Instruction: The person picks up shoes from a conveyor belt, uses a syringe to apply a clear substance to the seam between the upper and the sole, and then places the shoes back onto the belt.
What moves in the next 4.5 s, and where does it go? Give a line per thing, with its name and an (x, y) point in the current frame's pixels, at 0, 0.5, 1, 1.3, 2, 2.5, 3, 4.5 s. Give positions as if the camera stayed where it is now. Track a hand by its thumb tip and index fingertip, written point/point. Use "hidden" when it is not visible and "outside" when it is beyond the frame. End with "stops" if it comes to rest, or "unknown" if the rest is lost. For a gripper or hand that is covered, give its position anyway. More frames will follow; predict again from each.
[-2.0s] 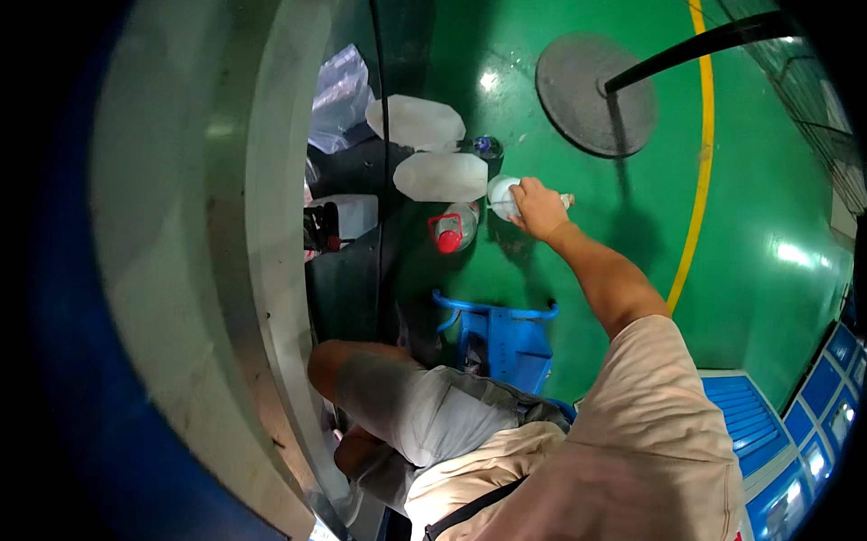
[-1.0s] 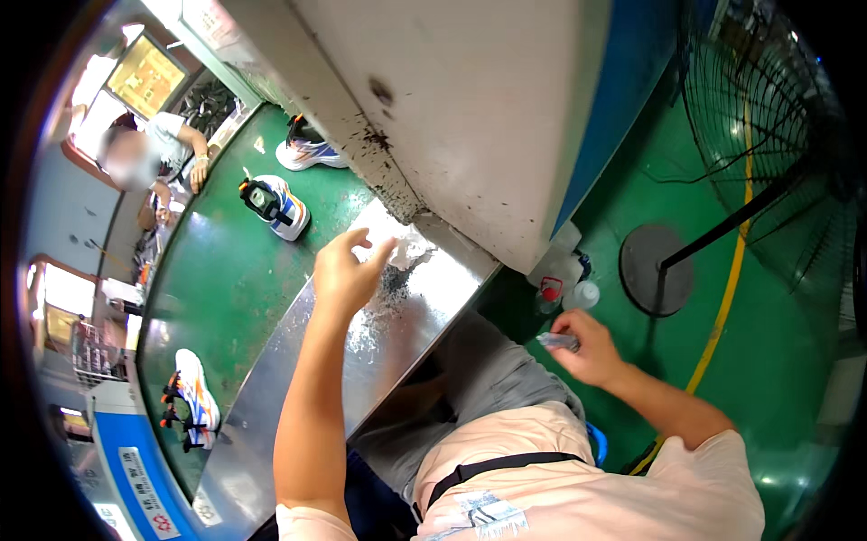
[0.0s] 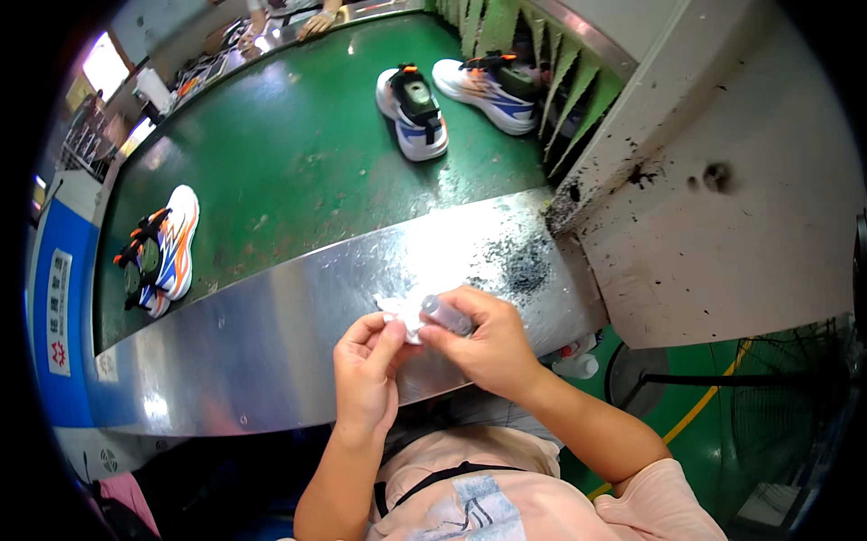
clear syringe with taped grips: (447, 316) (428, 324) (418, 358) (468, 396) (451, 334) (570, 349) (568, 302) (422, 346)
crumpled white tissue: (402, 315) (381, 321) (398, 325) (415, 360) (415, 343) (555, 278) hidden (563, 273)
left hand: (397, 324)/(397, 315) (357, 324)/(362, 316) (375, 325)/(377, 313) (398, 342)/(393, 352) (388, 326)/(405, 321) (530, 275)/(526, 263) (463, 292)/(471, 281) (316, 303)/(309, 300)
right hand: (427, 332)/(428, 311) (407, 330)/(417, 326) (404, 382)/(421, 378) (431, 410)/(452, 414) (463, 350)/(478, 339) (552, 356)/(552, 358) (558, 276)/(538, 271) (417, 362)/(436, 348)

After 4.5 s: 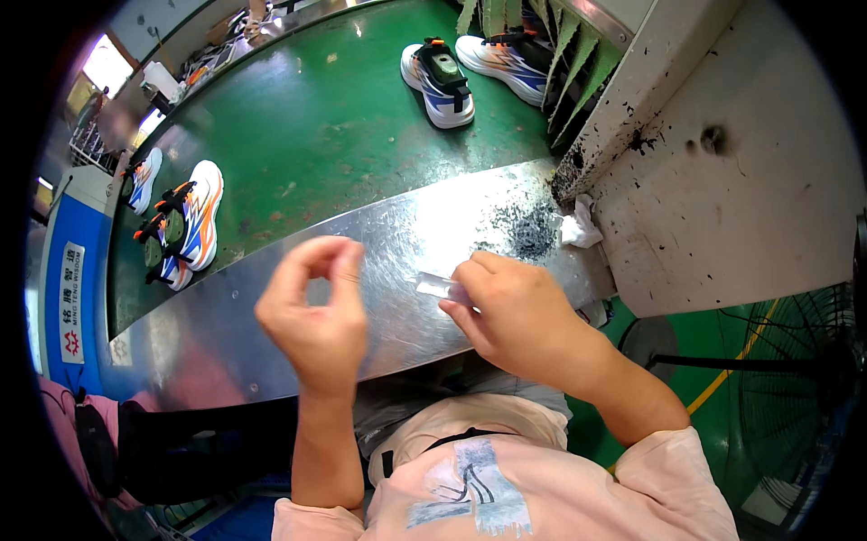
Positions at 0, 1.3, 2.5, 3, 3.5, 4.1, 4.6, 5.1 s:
clear syringe with taped grips: (451, 291) (426, 307) (374, 226) (430, 191) (458, 201) (576, 263) (555, 287) (534, 300)
left hand: (355, 247)/(348, 244) (352, 281)/(367, 275) (361, 248)/(360, 171) (365, 248)/(338, 193) (336, 279)/(321, 253) (164, 438)/(287, 539) (129, 462)/(250, 532) (198, 239)/(189, 241)
right hand: (447, 305)/(465, 293) (421, 326)/(422, 293) (391, 281)/(364, 208) (428, 226)/(425, 182) (460, 227)/(458, 199) (585, 294)/(600, 271) (564, 311)/(562, 288) (554, 399)/(540, 276)

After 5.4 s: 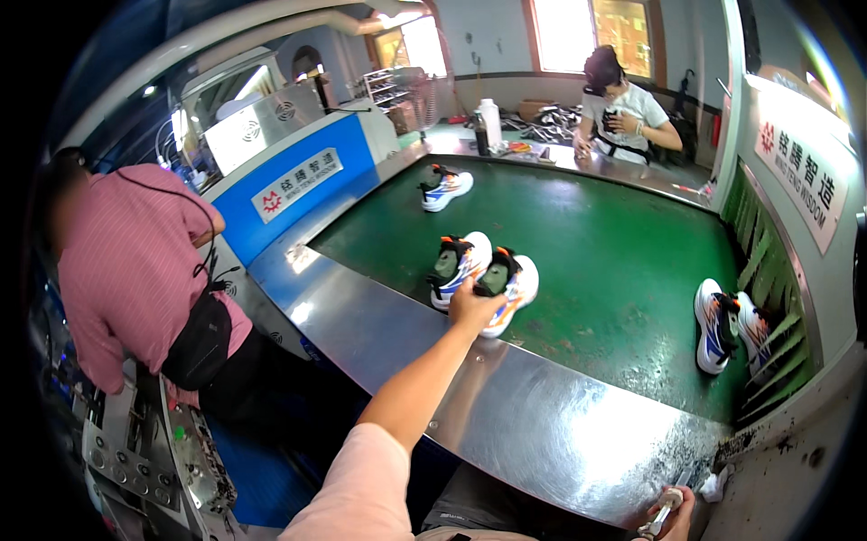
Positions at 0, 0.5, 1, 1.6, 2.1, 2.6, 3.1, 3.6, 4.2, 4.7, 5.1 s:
clear syringe with taped grips: (667, 504) (650, 520) (648, 524) (668, 499) (560, 405) (532, 399) (599, 457) (622, 515) (654, 521) (660, 517) (666, 514)
white, orange and blue sneaker: (505, 289) (550, 404) (591, 439) (554, 462) (544, 460) (551, 463) (543, 456) (550, 460) (598, 459) (625, 461) (649, 468)
left hand: (507, 300)/(485, 280) (545, 504)/(545, 473) (564, 464)/(596, 435) (550, 519)/(565, 512) (553, 526)/(567, 510) (553, 532)/(569, 507) (545, 524)/(562, 515) (543, 514)/(555, 509) (564, 499)/(571, 483) (577, 488)/(593, 457) (608, 473)/(632, 436)
right hand: outside/(674, 490) outside/(660, 501) outside/(650, 512) outside/(674, 481) (681, 355)/(536, 375) (573, 368)/(530, 385) (658, 444)/(598, 453) (701, 526)/(611, 508) (666, 531)/(650, 508) (716, 531)/(645, 509) (715, 531)/(645, 503)

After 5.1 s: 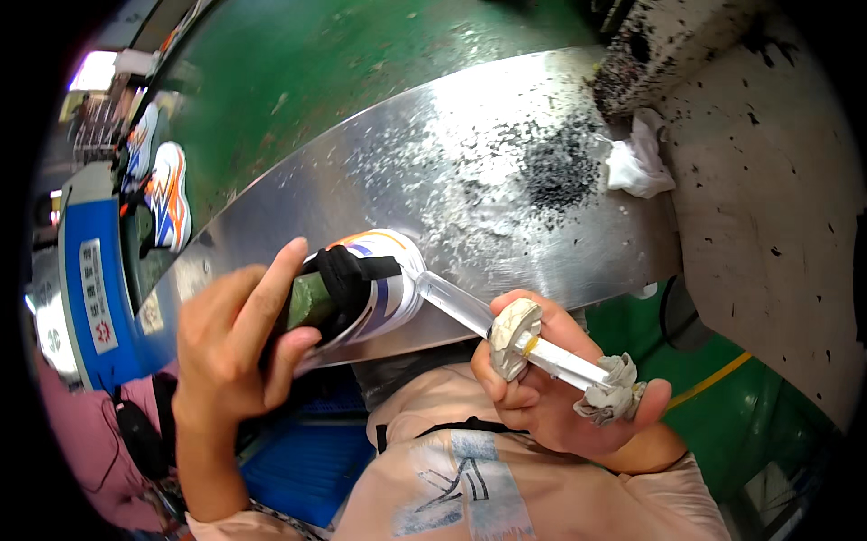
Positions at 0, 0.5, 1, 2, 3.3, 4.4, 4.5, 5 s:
clear syringe with taped grips: (512, 337) (484, 387) (538, 373) (256, 421) (498, 445) (536, 346) (541, 329) (568, 271)
white, orange and blue sneaker: (349, 291) (365, 324) (333, 341) (305, 375) (311, 343) (282, 158) (285, 104) outside
left hand: (315, 334)/(295, 245) (306, 269)/(279, 231) (305, 282)/(283, 226) (308, 431)/(294, 442) (296, 387)/(226, 375) (224, 170)/(210, 114) (237, 116)/(221, 75) (289, 279)/(273, 278)
right hand: (679, 368)/(477, 301) (597, 507)/(462, 330) (697, 430)/(504, 326) (94, 429)/(343, 385) outside/(498, 392) (535, 525)/(521, 304) (531, 505)/(526, 287) (552, 437)/(557, 228)

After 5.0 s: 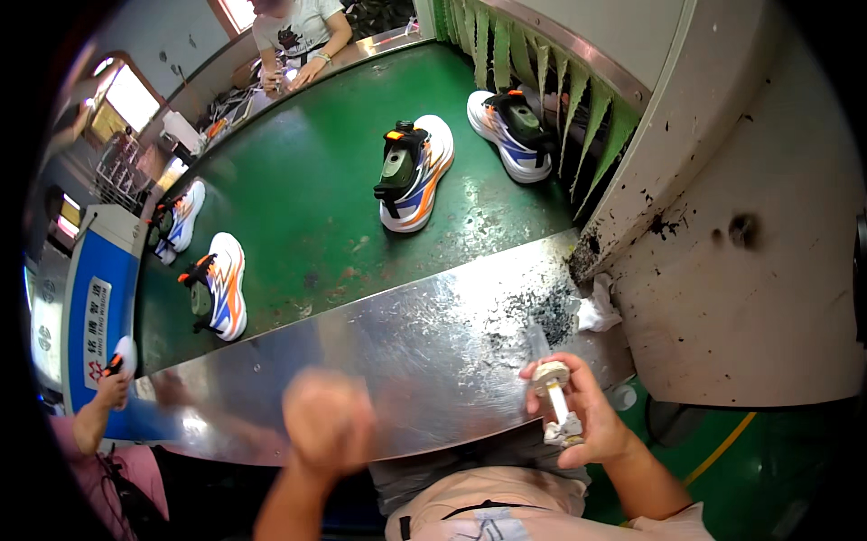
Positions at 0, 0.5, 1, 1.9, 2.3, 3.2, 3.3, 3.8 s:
clear syringe with taped grips: (550, 379) (524, 403) (520, 405) (530, 426) (533, 400) (282, 399) (276, 399) (243, 410)
white, orange and blue sneaker: (219, 285) (219, 285) (207, 297) (366, 382) (348, 439) (369, 436) (377, 434) (394, 426)
left hand: (367, 391)/(359, 389) (372, 530)/(372, 533) (218, 309)/(207, 304) (367, 416)/(346, 356) (372, 484)/(366, 459) (395, 513)/(395, 498) stops
right hand: (555, 470)/(541, 357) (512, 476)/(520, 378) (509, 484)/(517, 384) (528, 497)/(522, 396) (531, 474)/(535, 368) (218, 272)/(252, 388) (229, 281)/(244, 393) (165, 373)/(250, 393)

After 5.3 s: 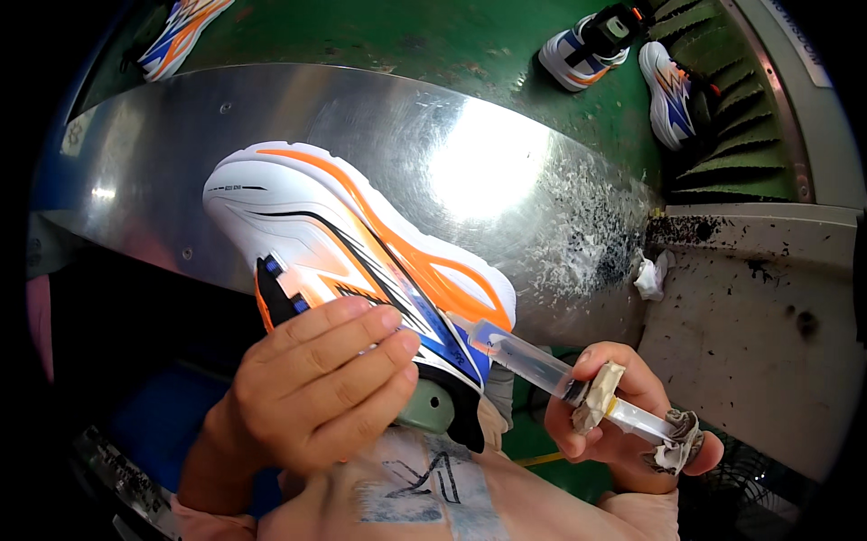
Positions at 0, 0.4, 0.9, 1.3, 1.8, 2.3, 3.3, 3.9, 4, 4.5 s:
clear syringe with taped grips: (585, 392) (597, 367) (595, 360) (595, 349) (604, 360) (575, 398) (434, 275) (576, 382) (600, 398) (626, 414)
white, orange and blue sneaker: (366, 268) (409, 267) (451, 267) (482, 258) (526, 291) (531, 309) (331, 295) (355, 315) (356, 316) (375, 319)
left hand: (388, 381)/(401, 375) (407, 362)/(407, 333) (433, 345)/(425, 276) (437, 312)/(473, 213) (513, 270)/(504, 204) (553, 232)/(496, 231) (338, 384)/(340, 395) (332, 392)/(319, 406) (330, 389)/(316, 402) (302, 364)/(286, 371)
right hand: (742, 425)/(554, 355) (721, 389)/(571, 337) (697, 387)/(555, 345) (666, 360)/(539, 322) (661, 399)/(557, 324) (649, 458)/(535, 357) (799, 140)/(424, 257) (816, 408)/(556, 350) (820, 424)/(575, 363) (746, 452)/(606, 383)

